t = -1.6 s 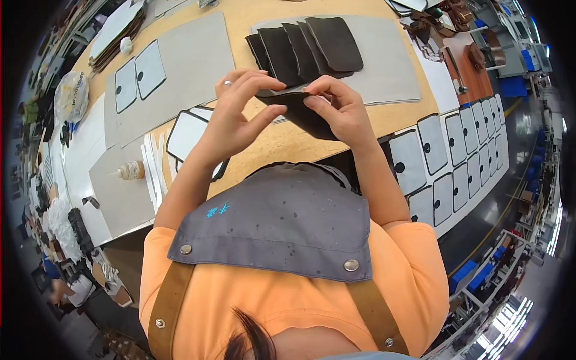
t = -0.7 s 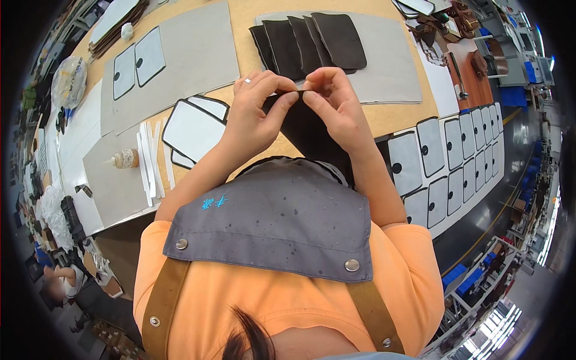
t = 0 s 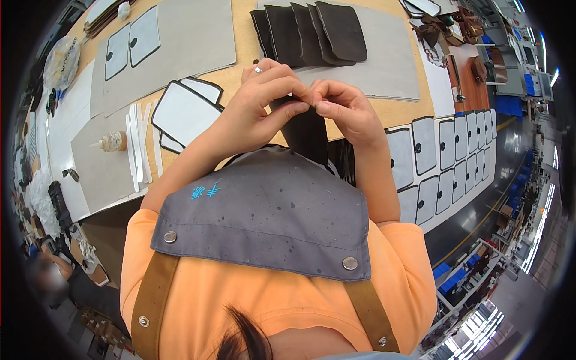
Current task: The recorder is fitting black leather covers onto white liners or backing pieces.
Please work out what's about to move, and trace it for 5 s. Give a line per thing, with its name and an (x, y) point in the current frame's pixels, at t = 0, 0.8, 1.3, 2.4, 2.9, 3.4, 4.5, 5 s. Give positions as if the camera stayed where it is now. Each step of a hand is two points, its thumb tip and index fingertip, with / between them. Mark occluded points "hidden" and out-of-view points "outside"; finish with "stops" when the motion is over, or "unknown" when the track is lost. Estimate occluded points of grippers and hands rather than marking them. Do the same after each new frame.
black leather cover assembly: (306, 132) (303, 108) (345, 41) (245, 96) (244, 98) (249, 97) (268, 91) (244, 97)
left hand: (300, 105)/(304, 102) (288, 63)/(287, 33) (262, 80)/(269, 60) (207, 84)/(210, 76) (220, 86)/(222, 77) (223, 87)/(224, 82) (258, 100)/(256, 95) (235, 89)/(236, 76)
right hand: (318, 104)/(315, 103) (316, 75)/(319, 69) (431, 54)/(426, 39) (282, 78)/(280, 72) (282, 83)/(283, 79) (279, 84)/(277, 76) (277, 84)/(279, 83) (274, 81)/(275, 77)

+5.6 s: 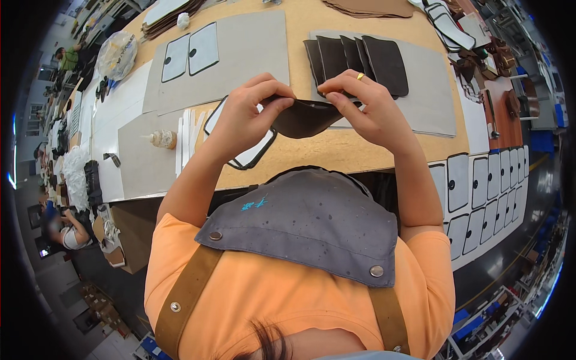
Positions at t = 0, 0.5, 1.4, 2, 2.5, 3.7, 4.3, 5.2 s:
black leather cover assembly: (304, 117) (309, 115) (314, 137) (305, 136) (304, 131) (305, 115) (314, 122) (347, 133)
left hand: (286, 104)/(289, 101) (287, 98)/(292, 94) (311, 115)/(312, 113) (314, 111)/(313, 110) (321, 109)/(320, 105) (316, 93)/(317, 90) (326, 103)/(327, 103) (311, 141)/(309, 142)
right hand: (330, 103)/(329, 95) (339, 108)/(340, 101) (329, 126)/(333, 119) (331, 120)/(334, 114) (334, 112)/(337, 112) (344, 107)/(347, 107) (335, 108)/(336, 108) (368, 169)/(370, 165)

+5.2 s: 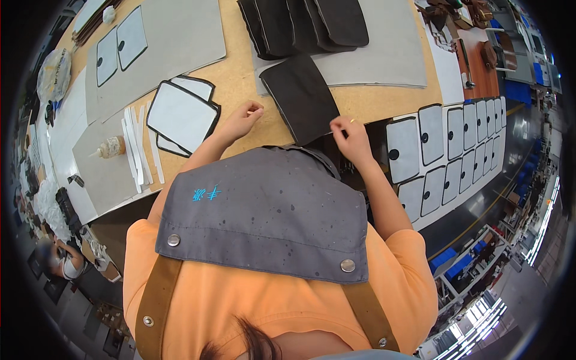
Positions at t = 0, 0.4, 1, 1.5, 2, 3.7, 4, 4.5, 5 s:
black leather cover assembly: (300, 99) (299, 100) (309, 101) (329, 98) (366, 54) (354, 19) stops
plain white liner panel with black border: (182, 117) (182, 117) (182, 117) (182, 117) (182, 117) (285, 111) (291, 113) (282, 110) (255, 126)
black leather panel with white backing and black dot: (131, 38) (131, 38) (131, 38) (131, 38) (131, 38) (131, 38) (131, 38) (145, 32) (206, 89)
left hand: (262, 110)/(261, 111) (290, 119)/(285, 127) (305, 117)/(296, 89) (272, 113)/(269, 107) (305, 108)/(310, 101) (182, 108)/(181, 103) (148, 71)/(141, 74) (147, 52)/(148, 51) (227, 140)/(222, 125)
right hand: (330, 132)/(332, 128) (320, 98)/(323, 91) (329, 99)/(330, 97) (354, 102)/(354, 99) (390, 63)/(389, 60) (305, 83)/(300, 77) (324, 97)/(321, 86) (298, 119)/(297, 109) (244, 86)/(248, 64)

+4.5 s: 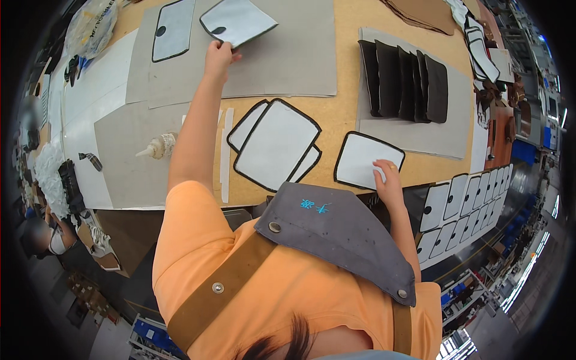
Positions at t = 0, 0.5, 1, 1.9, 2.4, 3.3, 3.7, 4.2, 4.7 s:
plain white liner panel with black border: (369, 163) (375, 188) (375, 188) (375, 188) (375, 188) (375, 188) hidden hidden hidden
black leather panel with white backing and black dot: (238, 21) (328, 132) (383, 160) (405, 187) (364, 190) (373, 167) (370, 162) stops
left hand: (230, 45)/(230, 44) (316, 178)/(313, 162) (319, 116)/(329, 128) (378, 139)/(380, 130) (352, 162)/(356, 150) (338, 153)/(335, 149) (338, 151)/(334, 143) (339, 150)/(339, 140) (341, 149)/(341, 137)
right hand: (375, 171)/(376, 162) (356, 139)/(359, 115) (395, 166)/(393, 148) (413, 185)/(408, 174) (392, 203)/(397, 183) (394, 172)/(393, 165) stops

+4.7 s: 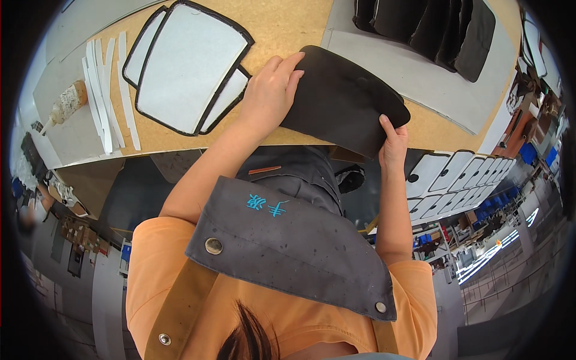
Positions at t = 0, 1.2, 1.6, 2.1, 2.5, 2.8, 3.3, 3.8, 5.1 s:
left hand: (299, 72)/(302, 54) (317, 88)/(329, 60) (337, 107)/(356, 81) (342, 105)/(364, 86) (352, 103)/(376, 88) (350, 102)/(374, 84) (354, 115)/(379, 102) (357, 117)/(380, 106) (273, 94)/(293, 67)
right hand: (382, 116)/(385, 105) (375, 113)/(373, 106) (373, 111)/(369, 106) (375, 113)/(368, 114) (376, 116)/(368, 126) (372, 114)/(365, 121) (372, 111)/(365, 122) (362, 125)/(355, 132) (378, 128)/(372, 133)

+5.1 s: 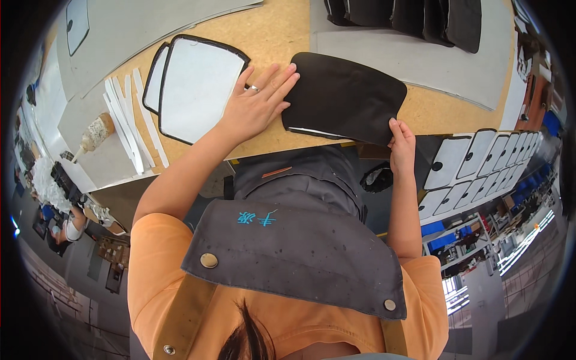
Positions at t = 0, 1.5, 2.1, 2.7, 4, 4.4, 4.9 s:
plain white liner panel with black border: hidden (336, 90) (309, 86) (306, 91) (271, 85) stops
black leather panel with white backing and black dot: (344, 97) (303, 114) (315, 129) (306, 136) (303, 116) (334, 112) (335, 110)
left hand: (282, 103)/(294, 75) (310, 73)/(318, 67) (325, 90)/(344, 78) (326, 85)/(354, 80) (270, 81)/(272, 80) (272, 110)/(280, 99) (281, 93)/(279, 92)
right hand: (392, 120)/(387, 126) (311, 104)/(307, 100) (301, 149)/(298, 126) (320, 154)/(322, 145) (351, 140)/(333, 122) (357, 107)/(352, 89) (355, 99)/(345, 86)

